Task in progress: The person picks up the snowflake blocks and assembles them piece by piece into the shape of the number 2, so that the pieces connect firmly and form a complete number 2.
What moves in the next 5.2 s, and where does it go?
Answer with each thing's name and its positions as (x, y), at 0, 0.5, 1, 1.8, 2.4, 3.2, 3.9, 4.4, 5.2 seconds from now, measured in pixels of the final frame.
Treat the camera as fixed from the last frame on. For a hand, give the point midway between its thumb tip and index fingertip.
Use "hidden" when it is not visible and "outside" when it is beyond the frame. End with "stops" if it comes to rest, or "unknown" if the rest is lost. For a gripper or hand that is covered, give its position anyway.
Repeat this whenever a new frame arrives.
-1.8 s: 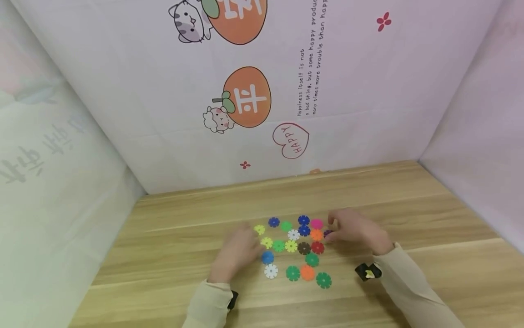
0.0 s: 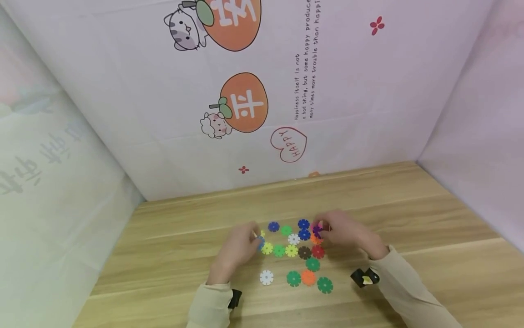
light blue snowflake block: (260, 243) (264, 231) (272, 223) (273, 222) (275, 222) (276, 222) (275, 223) stops
purple snowflake block: (318, 231) (301, 219) (292, 215) (285, 220) (285, 220) (286, 220) (286, 220) (286, 220) (282, 221)
left hand: (266, 238) (270, 225) (275, 218) (277, 219) (278, 219) (279, 219) (289, 220) (292, 224) (287, 222)
right hand: (321, 233) (306, 221) (298, 219) (290, 223) (289, 223) (291, 221) (291, 222) (291, 223) (313, 217)

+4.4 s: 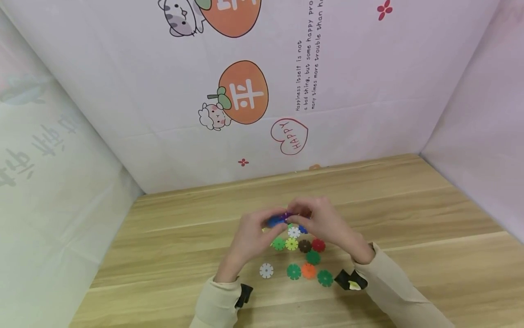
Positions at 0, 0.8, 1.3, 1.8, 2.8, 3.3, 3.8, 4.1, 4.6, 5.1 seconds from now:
light blue snowflake block: (276, 220) (273, 220) (272, 220) (273, 220) (268, 220) stops
pink snowflake block: hidden (317, 223) (315, 220) (318, 218) (305, 207) (294, 211) (293, 212) (292, 214) stops
left hand: (294, 219) (288, 217) (287, 218) (288, 218) (284, 212) (283, 212) (284, 213) (286, 215) stops
right hand: (292, 218) (314, 212) (317, 219) (322, 221) (306, 210) (296, 215) stops

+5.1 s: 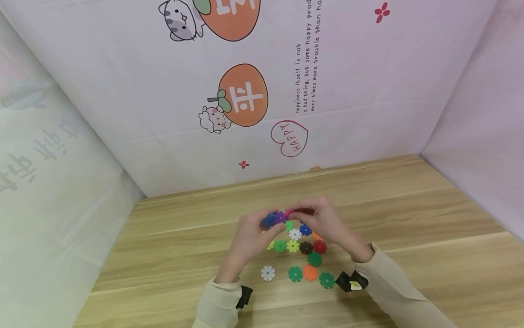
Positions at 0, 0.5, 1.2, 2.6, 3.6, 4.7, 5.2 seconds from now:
light blue snowflake block: (269, 220) (268, 225) (263, 226) stops
purple snowflake block: (280, 218) (277, 223) (271, 221) (270, 222) hidden hidden hidden
pink snowflake block: (288, 214) (285, 219) (281, 217) stops
yellow snowflake block: (293, 246) (293, 246) (293, 246) (290, 245) (292, 220) (289, 215) (289, 214)
right hand: (292, 215) (292, 219) (292, 206) (293, 248) (297, 219) stops

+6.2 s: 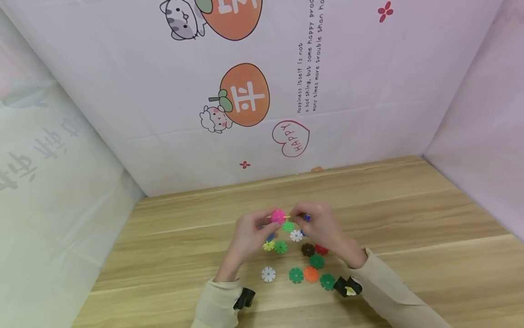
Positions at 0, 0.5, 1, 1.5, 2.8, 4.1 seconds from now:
light blue snowflake block: (269, 236) (269, 236) (274, 238) (278, 250) (273, 249) (272, 246)
pink snowflake block: (278, 216) (277, 215) (280, 215) (276, 224) stops
right hand: (295, 218) (293, 218) (295, 213) (291, 220) (307, 226) (312, 232)

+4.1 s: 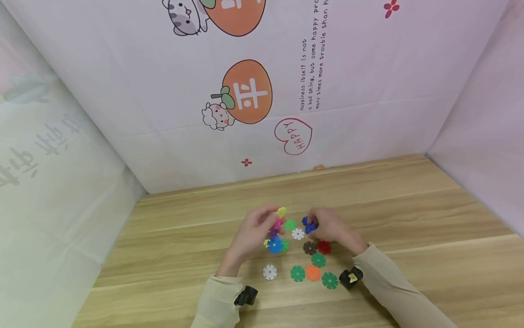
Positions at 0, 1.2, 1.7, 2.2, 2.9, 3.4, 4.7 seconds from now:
light blue snowflake block: (274, 244) (270, 244) (272, 246) (271, 248) (268, 247) (274, 250) (275, 255)
purple snowflake block: (273, 232) hidden hidden hidden hidden (273, 239) (274, 244)
dark blue snowflake block: (311, 227) (296, 213) (295, 214) (294, 215) (291, 213) (289, 213) (288, 218)
left hand: (286, 213) (287, 218) (291, 220) (292, 221) (290, 220) stops
right hand: (314, 231) (301, 210) (300, 212) (298, 212) (296, 212) (296, 211) (310, 220)

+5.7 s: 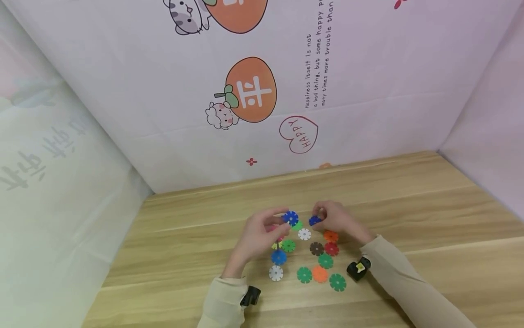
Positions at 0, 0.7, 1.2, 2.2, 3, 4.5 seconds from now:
light blue snowflake block: (279, 257) (281, 259) (281, 259) (284, 260) (280, 256) (298, 263)
purple snowflake block: (278, 246) (279, 247) (279, 248) (281, 248) (279, 245) (291, 255)
dark blue snowflake block: (315, 220) (315, 221) (309, 214) (302, 214) (300, 213) (297, 217)
right hand: (318, 222) (321, 219) (314, 213) (308, 216) (305, 216) (302, 218)

